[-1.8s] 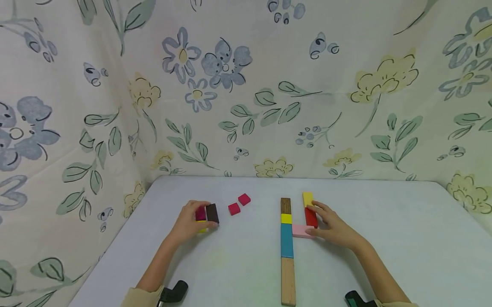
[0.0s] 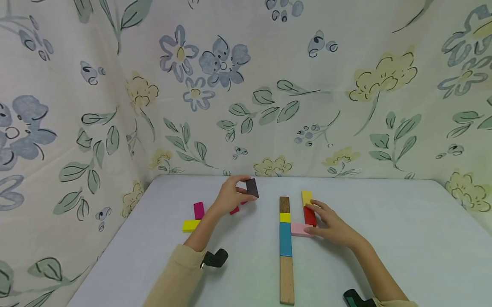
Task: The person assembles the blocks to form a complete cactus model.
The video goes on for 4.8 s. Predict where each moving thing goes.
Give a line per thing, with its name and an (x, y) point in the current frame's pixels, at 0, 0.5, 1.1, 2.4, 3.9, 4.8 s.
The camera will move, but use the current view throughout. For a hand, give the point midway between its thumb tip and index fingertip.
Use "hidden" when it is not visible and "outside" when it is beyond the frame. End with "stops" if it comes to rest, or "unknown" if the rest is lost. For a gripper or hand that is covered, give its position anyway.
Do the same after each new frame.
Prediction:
dark brown rectangular block: (252, 188) (267, 183) (277, 182) (282, 186) stops
left hand: (252, 188) (268, 183) (279, 183) (281, 184) stops

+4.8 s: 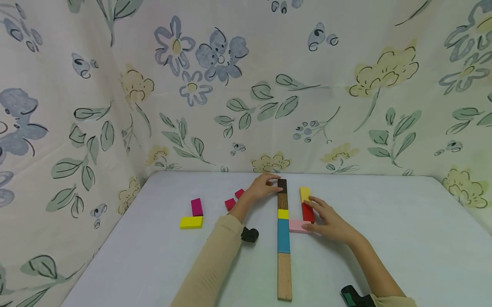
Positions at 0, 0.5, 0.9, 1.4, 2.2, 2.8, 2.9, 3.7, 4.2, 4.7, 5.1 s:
small crimson square block: (231, 205) (231, 205) (231, 205) (231, 205) (231, 205) (234, 206) (234, 206) (235, 208) (235, 207) (238, 203) (241, 199)
left hand: (281, 184) (280, 180) (274, 170) (253, 170) (230, 190) (233, 201) (233, 203) (234, 210) (235, 208) (237, 204) (239, 200)

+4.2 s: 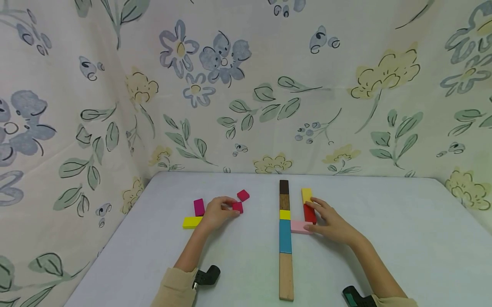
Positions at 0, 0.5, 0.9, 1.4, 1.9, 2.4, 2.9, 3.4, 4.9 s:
small crimson square block: (238, 207) (240, 204) (243, 199) (249, 193) (258, 185) (266, 177) (271, 176) (278, 174) (283, 175)
left hand: (237, 208) (239, 205) (241, 201) (248, 193) (257, 185) (267, 177) (271, 176) (278, 173) (283, 174)

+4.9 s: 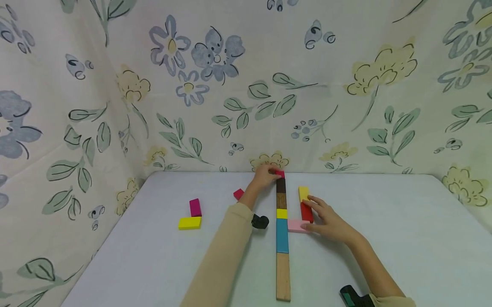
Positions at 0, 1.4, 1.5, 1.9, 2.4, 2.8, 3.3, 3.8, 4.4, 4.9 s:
left hand: (280, 173) (279, 173) (279, 173) (279, 173) (278, 173) (274, 172) (263, 174) (238, 178) (201, 197) (188, 213)

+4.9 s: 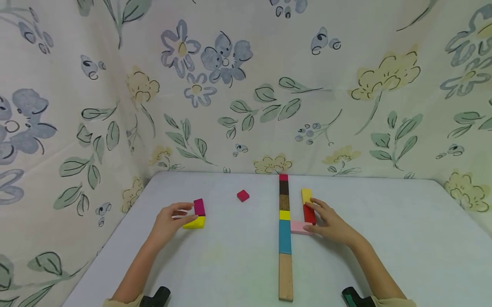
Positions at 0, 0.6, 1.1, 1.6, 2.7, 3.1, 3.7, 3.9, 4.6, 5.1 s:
bright yellow rectangular block: (194, 223) (194, 223) (194, 222) (193, 221) (201, 209) (213, 196) (234, 183) (242, 183) (262, 193) (266, 199)
left hand: (193, 212) (192, 221) (192, 225) (191, 222) (199, 211) (210, 196) (232, 184) (240, 184) (262, 193) (265, 198)

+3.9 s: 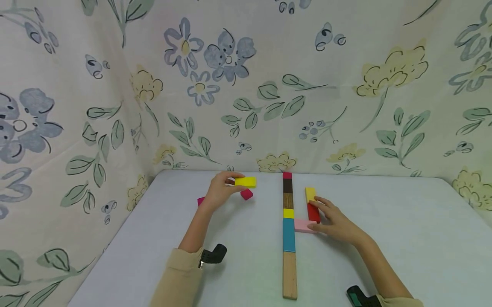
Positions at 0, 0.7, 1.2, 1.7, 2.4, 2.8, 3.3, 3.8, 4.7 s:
bright yellow rectangular block: (245, 182) (265, 191) (269, 197) (272, 202) stops
left hand: (244, 183) (265, 191) (269, 197) (272, 202) (273, 204) (273, 204) (268, 196) (241, 183) (201, 193)

